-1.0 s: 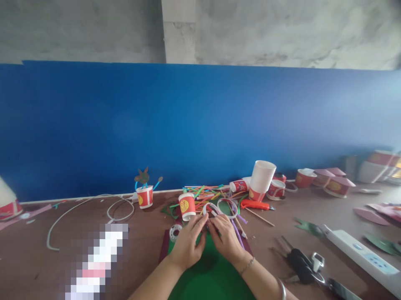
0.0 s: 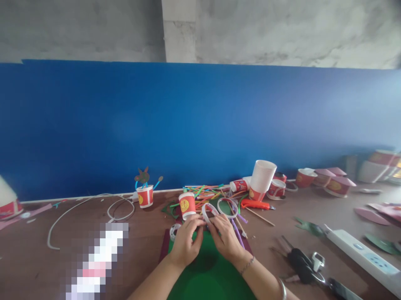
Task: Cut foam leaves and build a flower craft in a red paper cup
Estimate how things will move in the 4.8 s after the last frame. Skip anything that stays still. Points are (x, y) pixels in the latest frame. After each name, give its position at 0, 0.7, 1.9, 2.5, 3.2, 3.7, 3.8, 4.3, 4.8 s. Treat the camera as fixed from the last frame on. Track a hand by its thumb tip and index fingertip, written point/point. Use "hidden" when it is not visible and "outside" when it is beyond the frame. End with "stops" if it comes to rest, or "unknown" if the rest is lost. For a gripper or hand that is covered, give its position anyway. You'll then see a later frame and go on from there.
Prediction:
white tape roll: (211, 214) (210, 223) (206, 214) (206, 213) (209, 216) (207, 218) (207, 219) (227, 204) (229, 209)
left hand: (201, 229)/(208, 221) (202, 227)/(205, 224) (203, 220)/(200, 224) (201, 224)/(202, 210) (201, 223)/(204, 226) (200, 223)/(203, 227) (199, 224)/(202, 227) (187, 212)/(189, 214) (200, 222)/(204, 226)
right hand: (210, 224)/(208, 231) (213, 225)/(219, 237) (206, 231)/(202, 223) (209, 227)/(203, 224) (209, 225)/(205, 227) (208, 223)/(202, 226) (207, 223)/(201, 227) (225, 208)/(221, 206) (207, 223)/(205, 224)

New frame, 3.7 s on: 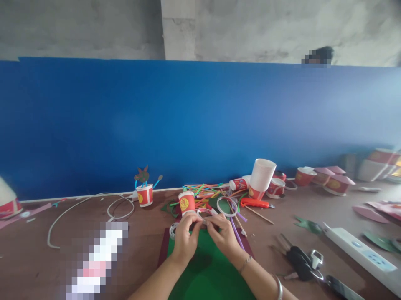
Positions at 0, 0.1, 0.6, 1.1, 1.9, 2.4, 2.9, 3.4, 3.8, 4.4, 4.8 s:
white tape roll: (206, 217) (206, 217) (226, 203) (229, 207) stops
red paper cup with green straws: (187, 203) (187, 203) (187, 203) (187, 203) (186, 207) (188, 214) (190, 220) stops
left hand: (199, 222)/(202, 225) (198, 222)/(202, 225) (187, 211)/(189, 213) (199, 221)/(203, 225) (181, 209)/(175, 200) (187, 212)/(188, 202) (189, 211)/(192, 204) (190, 211)/(194, 207) (190, 211)/(194, 208) (190, 211)/(194, 206) (191, 211)/(195, 209)
right hand: (208, 222)/(202, 225) (206, 221)/(201, 225) (224, 206)/(221, 204) (207, 222)/(204, 223) (189, 200)/(185, 187) (193, 209)/(192, 209) stops

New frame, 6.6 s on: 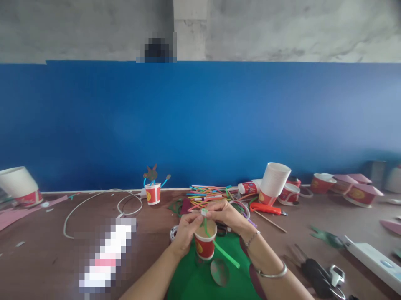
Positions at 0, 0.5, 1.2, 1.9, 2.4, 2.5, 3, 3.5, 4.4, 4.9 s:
red paper cup with green straws: (206, 241) (193, 216) (192, 217) (193, 218) (193, 218) (193, 218) (193, 218) (193, 217) (189, 213) (194, 220)
dark green foam circle: (220, 272) (220, 272) (220, 272) (220, 272) (220, 272) (220, 272) (220, 272) (220, 272) (221, 275) (199, 209)
left hand: (204, 216)/(208, 222) (194, 210)/(195, 204) (194, 213)/(199, 207) (195, 214)/(200, 207) (196, 215)/(200, 207) (196, 214)/(200, 207) (196, 214)/(199, 209) (195, 213)/(198, 209) (188, 210)/(188, 206) (190, 210)/(191, 207)
right hand: (206, 214)/(204, 220) (200, 207)/(201, 215) (201, 209)/(202, 219) (201, 210)/(203, 220) (201, 211)/(205, 220) (202, 211)/(206, 219) (205, 212)/(206, 218) (201, 212)/(204, 219) (221, 267)/(212, 262) (203, 213)/(202, 212)

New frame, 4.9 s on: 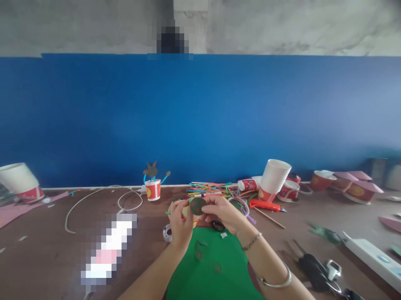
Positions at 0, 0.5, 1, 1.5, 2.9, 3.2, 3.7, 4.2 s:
red paper cup with green straws: (193, 216) (197, 220) (198, 220) (199, 220) (198, 220) (198, 221) (200, 224) (201, 226)
dark green foam circle: (198, 206) (201, 195) (196, 200) (196, 200) (196, 201) (196, 202) (198, 203) (200, 203)
left hand: (190, 206)/(190, 203) (193, 207)/(193, 203) (194, 206)/(195, 205) (194, 206)/(195, 205) (196, 206)/(195, 205) (195, 205)/(194, 207) (198, 207)/(199, 206) (200, 208)/(199, 212)
right hand: (202, 209)/(201, 209) (206, 199)/(204, 199) (206, 200)/(198, 199) (206, 200)/(199, 198) (205, 201)/(198, 199) (205, 201)/(198, 199) (199, 202)/(201, 206) (198, 204)/(199, 204)

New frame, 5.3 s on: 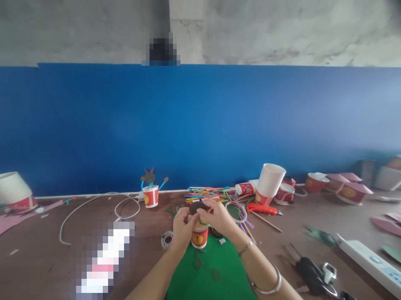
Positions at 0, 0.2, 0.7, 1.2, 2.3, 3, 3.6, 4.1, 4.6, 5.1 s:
white tape roll: (236, 212) (236, 212) (233, 210) (230, 209) (210, 199) (206, 200) (203, 202) (202, 199) (203, 205) (205, 206)
red paper cup with green straws: (200, 234) (197, 232) (198, 266) (198, 287) (192, 266) stops
dark green foam circle: (197, 208) (194, 203) (198, 221) (196, 233) hidden (193, 234) stops
left hand: (197, 213)/(196, 218) (195, 209)/(195, 210) (196, 220)/(198, 216) (189, 239)/(190, 241) (198, 209)/(204, 194) (202, 207)/(205, 207) (199, 207)/(204, 206) (197, 205)/(201, 206) (197, 207)/(201, 209) (194, 202)/(196, 205)
right hand: (200, 209)/(198, 208) (210, 200)/(206, 198) unknown

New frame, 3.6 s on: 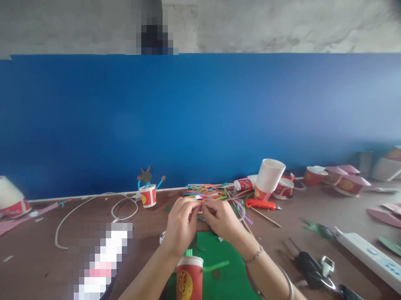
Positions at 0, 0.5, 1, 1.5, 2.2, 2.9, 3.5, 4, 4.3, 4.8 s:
white tape roll: (200, 203) (200, 199) (201, 206) (203, 206) (225, 212) (225, 212) (225, 212) hidden hidden hidden
small dark green foam leaf: (201, 249) (201, 249) (201, 249) (201, 249) (200, 247) (199, 245) (200, 240) (200, 205) (199, 204) (199, 201)
left hand: (197, 207)/(202, 206) (195, 205)/(199, 206) (195, 207)/(199, 209) (191, 202)/(194, 205) (193, 202)/(192, 202) (195, 202)/(193, 202) (197, 204)/(195, 205) (203, 214)/(195, 201) (203, 210)/(195, 201) (204, 208)/(200, 210)
right hand: (204, 207)/(205, 219) (203, 207)/(202, 218) (201, 205)/(212, 217) (200, 202)/(202, 214) (206, 244)/(203, 243) (203, 245)/(201, 236) (206, 236)/(203, 234) (203, 207)/(203, 214) (202, 205)/(202, 212) (201, 204)/(201, 211)

